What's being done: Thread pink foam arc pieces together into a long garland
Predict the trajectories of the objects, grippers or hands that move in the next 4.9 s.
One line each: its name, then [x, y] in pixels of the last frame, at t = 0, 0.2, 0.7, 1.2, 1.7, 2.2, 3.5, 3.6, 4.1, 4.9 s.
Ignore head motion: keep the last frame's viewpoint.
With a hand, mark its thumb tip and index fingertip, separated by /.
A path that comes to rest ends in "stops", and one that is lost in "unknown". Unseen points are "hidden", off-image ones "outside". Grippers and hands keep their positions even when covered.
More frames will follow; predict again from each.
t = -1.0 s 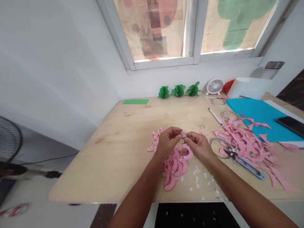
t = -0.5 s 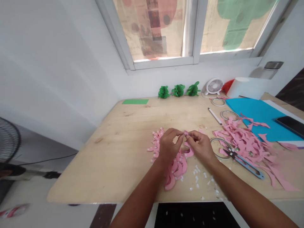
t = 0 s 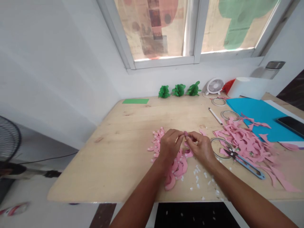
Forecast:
pink foam arc piece: [188, 147] [188, 147] [188, 147] [189, 148] [190, 147] [190, 147] [185, 143] [184, 144] [190, 145] [184, 137]
left hand: [183, 135]/[185, 137] [183, 135]/[185, 137] [183, 136]/[184, 139] [181, 136]/[183, 137] [182, 135]/[183, 137] [181, 135]/[181, 134] [180, 141]/[183, 139] [180, 141]/[183, 137] [181, 135]/[182, 134] [183, 136]/[180, 135]
right hand: [186, 137]/[184, 139] [186, 137]/[184, 139] [186, 139]/[183, 140] [184, 137]/[183, 141] [185, 136]/[184, 140] [185, 136]/[184, 137] [185, 140]/[185, 145] [185, 140]/[186, 145] [187, 135]/[187, 139] [187, 137]/[185, 138]

